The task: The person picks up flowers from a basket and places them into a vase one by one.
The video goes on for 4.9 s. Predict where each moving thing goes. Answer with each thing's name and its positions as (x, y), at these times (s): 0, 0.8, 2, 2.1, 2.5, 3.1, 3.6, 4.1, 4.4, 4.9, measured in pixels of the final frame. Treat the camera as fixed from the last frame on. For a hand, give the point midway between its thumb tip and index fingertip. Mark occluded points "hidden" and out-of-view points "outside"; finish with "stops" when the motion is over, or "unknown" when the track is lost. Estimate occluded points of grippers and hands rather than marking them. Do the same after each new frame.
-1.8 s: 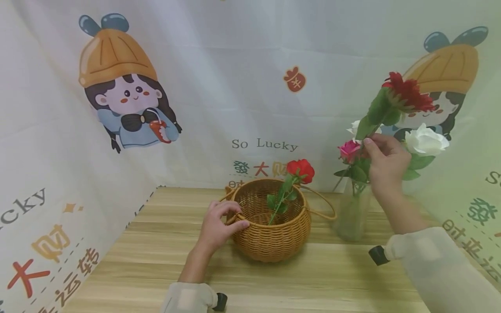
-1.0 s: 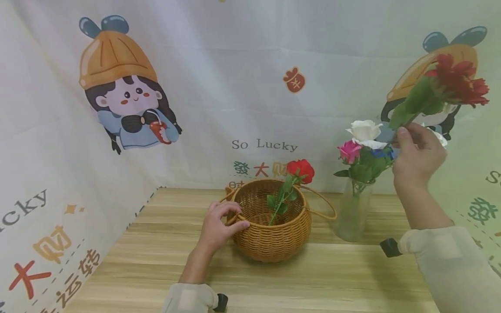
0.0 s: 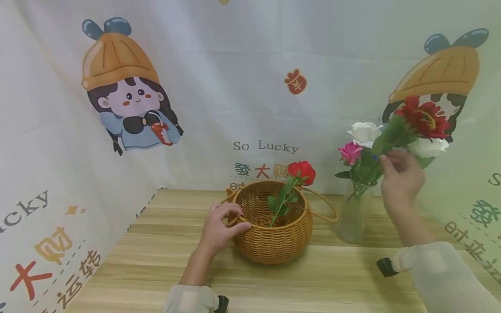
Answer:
dark red sunflower: (420, 120) (404, 138) (403, 145) stops
right hand: (369, 154) (361, 168) (357, 180) (355, 182) (336, 188) (308, 195) (289, 194) (275, 184) (270, 190) (267, 196)

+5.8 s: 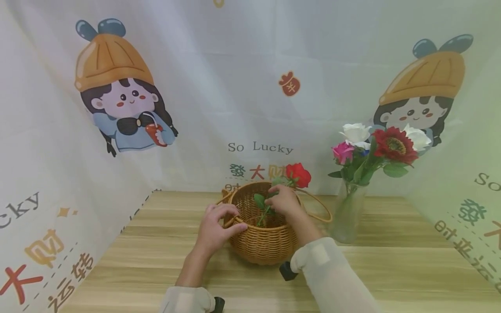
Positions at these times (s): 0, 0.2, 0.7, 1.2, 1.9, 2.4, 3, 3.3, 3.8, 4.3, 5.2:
red rose: (297, 176) (298, 177) (277, 168) (277, 169) (273, 165) (273, 157) (273, 149) (276, 148) (276, 147) (276, 146) (277, 139)
right hand: (260, 193) (259, 193) (256, 193) (256, 196) (253, 195) (252, 188) (255, 184) (258, 185) (259, 186) (259, 184) (262, 183)

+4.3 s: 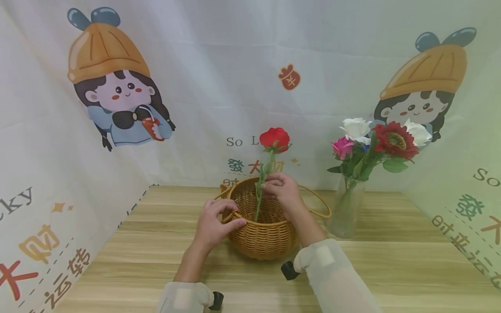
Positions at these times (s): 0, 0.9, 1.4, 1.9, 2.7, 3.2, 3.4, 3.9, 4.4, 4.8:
red rose: (275, 141) (276, 134) (280, 130) (297, 120) (347, 86) (364, 82) (370, 85) (387, 76) (408, 72) (394, 93)
right hand: (258, 180) (261, 178) (264, 177) (275, 168) (310, 142) (330, 140) (338, 140) (351, 133) (359, 131) (352, 144)

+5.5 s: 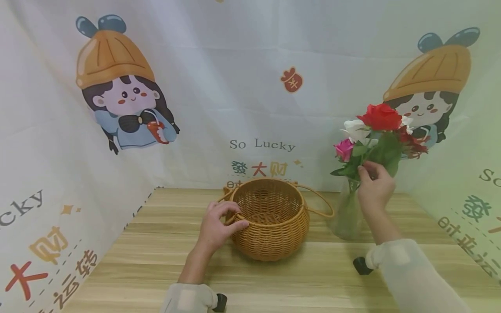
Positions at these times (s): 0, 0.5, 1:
red rose: (380, 119) (382, 131) (379, 136)
right hand: (348, 163) (348, 173) (347, 175)

